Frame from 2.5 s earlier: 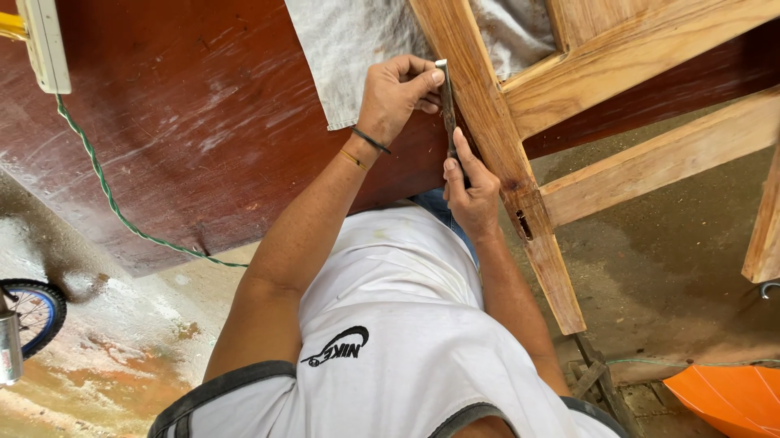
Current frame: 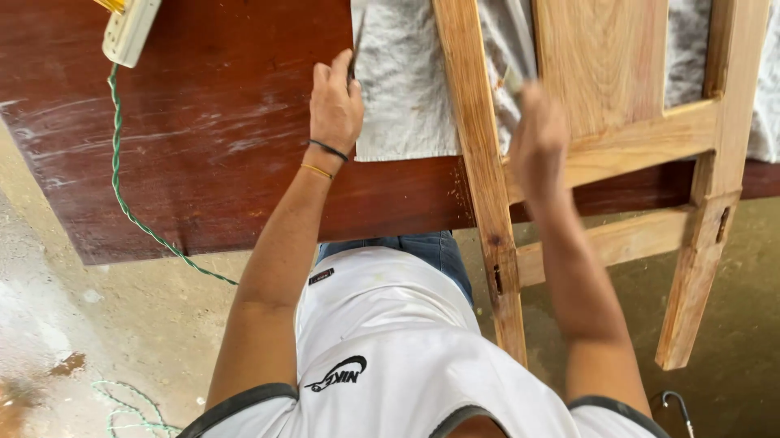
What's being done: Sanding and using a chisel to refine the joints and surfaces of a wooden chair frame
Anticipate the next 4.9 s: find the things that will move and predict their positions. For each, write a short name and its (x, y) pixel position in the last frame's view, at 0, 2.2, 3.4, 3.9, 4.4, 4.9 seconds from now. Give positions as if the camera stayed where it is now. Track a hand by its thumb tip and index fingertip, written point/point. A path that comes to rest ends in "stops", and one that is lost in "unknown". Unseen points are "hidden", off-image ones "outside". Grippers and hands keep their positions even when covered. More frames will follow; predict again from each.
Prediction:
wooden chair back frame: (606, 148) (606, 148) (537, 196) (567, 209) (590, 194) (576, 152)
chisel with blue-grey handle: (355, 58) (319, 87) stops
folded dark sandpaper: (513, 85) hidden hidden (536, 347) (553, 408) (534, 391)
left hand: (351, 85)/(346, 54) (313, 58)/(297, 45) (501, 264)/(527, 224) (505, 269)/(533, 244) (509, 269)/(530, 249) (489, 244)/(525, 242)
right hand: (517, 100)/(511, 101) (452, 41)/(445, 14) (516, 327)/(527, 310) (525, 354)/(539, 344) (550, 409)/(553, 396) (535, 393)/(532, 391)

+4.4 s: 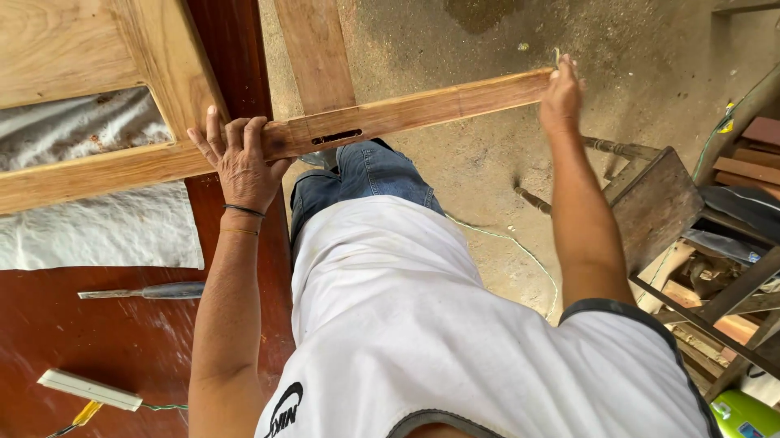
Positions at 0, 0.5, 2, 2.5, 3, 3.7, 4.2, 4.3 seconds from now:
wooden chair back frame: (171, 55) (166, 29) hidden (124, 56) (50, 77) outside (120, 112) (126, 121)
folded dark sandpaper: (558, 58) (561, 55) hidden hidden hidden (403, 192) hidden hidden
left hand: (296, 150)/(267, 124) (278, 158)/(264, 123) outside outside outside outside (95, 197)/(61, 188) (119, 220)/(95, 213)
right hand: (555, 67)/(545, 52) (558, 58)/(563, 56) unknown

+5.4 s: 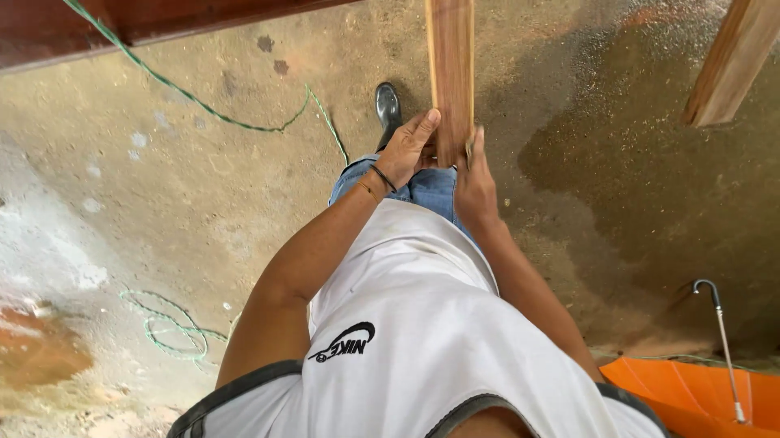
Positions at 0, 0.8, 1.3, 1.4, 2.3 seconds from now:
wooden chair back frame: (451, 61) outside (452, 10) (448, 7) outside
folded dark sandpaper: (470, 145) (439, 52) (436, 80) (434, 125) outside
left hand: (442, 118)/(452, 113) (431, 148)/(440, 127) (420, 150)/(439, 128) (419, 142)/(434, 128) (435, 113)/(437, 128)
right hand: (463, 153)/(484, 124) (438, 85)/(428, 65) (415, 91)/(412, 70) (418, 111)/(412, 98) outside

